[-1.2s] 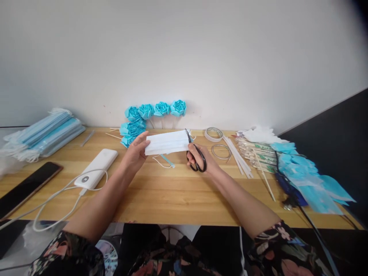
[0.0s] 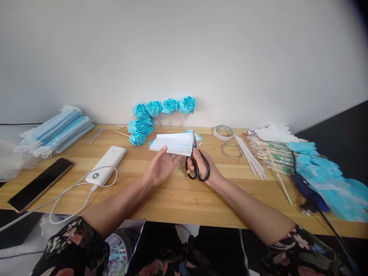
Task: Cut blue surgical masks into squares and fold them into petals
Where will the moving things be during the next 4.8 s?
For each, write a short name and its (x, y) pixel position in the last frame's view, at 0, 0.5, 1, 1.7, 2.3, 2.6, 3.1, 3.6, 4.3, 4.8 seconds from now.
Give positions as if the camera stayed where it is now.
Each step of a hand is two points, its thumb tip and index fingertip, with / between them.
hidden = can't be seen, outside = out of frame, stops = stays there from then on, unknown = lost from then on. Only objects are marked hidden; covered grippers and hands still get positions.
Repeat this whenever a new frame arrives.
light blue surgical mask: (172, 143) (158, 146) (148, 138) (157, 140) (156, 143) (155, 139) (155, 143) (156, 139) stops
black-handled scissors: (196, 158) (190, 164) (192, 163) stops
left hand: (170, 144)/(175, 137) (170, 144)/(172, 140) (162, 138)/(159, 136) (169, 143)/(166, 137) (167, 144)/(166, 141) (170, 144)/(167, 139) (172, 146)/(168, 140) (171, 146)/(166, 139) stops
right hand: (193, 148)/(189, 160) (183, 156)/(181, 163) (186, 157)/(178, 161) (184, 160)/(178, 163) (182, 164)/(179, 164) (182, 163)/(180, 164) (181, 162)/(179, 164) (181, 162)/(179, 165) stops

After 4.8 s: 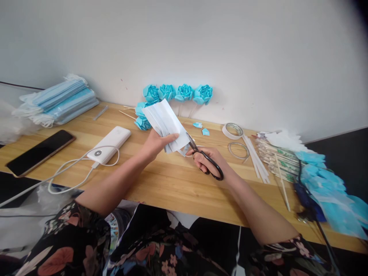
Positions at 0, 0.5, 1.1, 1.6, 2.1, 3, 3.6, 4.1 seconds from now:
left hand: (180, 134)/(174, 125) (179, 133)/(173, 122) (179, 131)/(175, 127) (183, 138)/(178, 130) (184, 139)/(179, 133) stops

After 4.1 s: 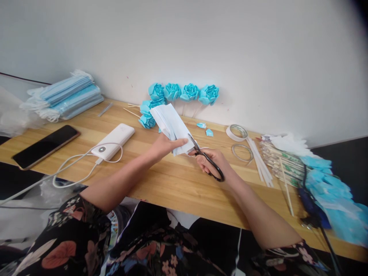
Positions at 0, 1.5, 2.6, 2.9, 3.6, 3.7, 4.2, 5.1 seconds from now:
light blue surgical mask: (172, 129) (177, 133) stops
right hand: (192, 157)/(189, 157) (192, 159)/(195, 161) (192, 157)/(199, 163) (192, 156)/(200, 163) (194, 156)/(195, 161) (194, 157)/(195, 161) (194, 155)/(198, 162) (193, 155)/(200, 163)

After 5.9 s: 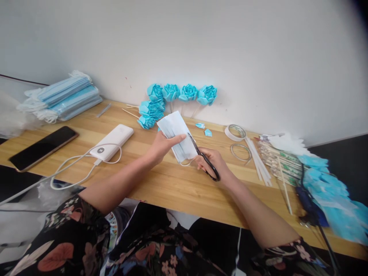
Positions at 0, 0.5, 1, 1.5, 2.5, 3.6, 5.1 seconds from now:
light blue surgical mask: (178, 136) (181, 140) (180, 139) (180, 139) (179, 140) (183, 147) (182, 146)
left hand: (187, 134)/(182, 130) (190, 140)/(185, 136) (190, 138)/(185, 134) (190, 138)/(185, 135) (187, 133)/(182, 131) (189, 139)/(185, 137) (187, 134)/(182, 136)

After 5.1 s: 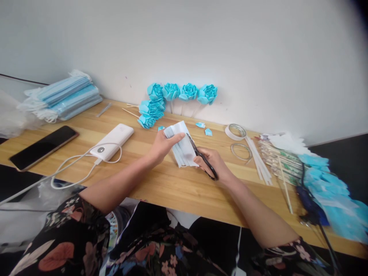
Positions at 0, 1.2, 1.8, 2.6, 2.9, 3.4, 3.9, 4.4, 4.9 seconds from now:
light blue surgical mask: (182, 145) (186, 151) (185, 151) (185, 155) (186, 156) (186, 155) (185, 155) (185, 158) (185, 159)
left hand: (187, 133)/(182, 136) (190, 139)/(186, 141) (190, 139)/(185, 142) (190, 139)/(181, 143) (190, 139)/(181, 143) (191, 139)/(182, 143) (190, 137)/(183, 143) stops

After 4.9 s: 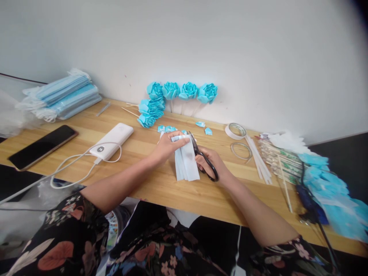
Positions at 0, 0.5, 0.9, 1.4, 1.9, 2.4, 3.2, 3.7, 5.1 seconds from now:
light blue surgical mask: (185, 158) (185, 158) (183, 153) (190, 150) (217, 140) (231, 143) (215, 147) (210, 147) (170, 128)
black-handled scissors: (202, 156) (202, 156) (204, 154) (210, 150) (238, 141) (251, 142) (234, 144) (228, 145) (211, 150)
mask edge scraps with ear loops: hidden hidden hidden hidden (181, 142) (191, 147) (115, 231) (101, 239) hidden
left hand: (192, 138)/(185, 143) (191, 139)/(184, 144) (186, 131)/(179, 135) (183, 131)/(182, 133) (189, 156)/(197, 143) (190, 142)/(189, 146) (101, 221)/(100, 228) (100, 245)/(108, 235) (169, 124)/(169, 119)
right hand: (194, 156)/(195, 161) (193, 155)/(196, 161) (204, 153)/(192, 155) (198, 156)/(197, 146) (226, 144)/(215, 134) (240, 146)/(232, 140) (223, 148)/(219, 148) (218, 148)/(214, 142) (214, 151)/(210, 144)

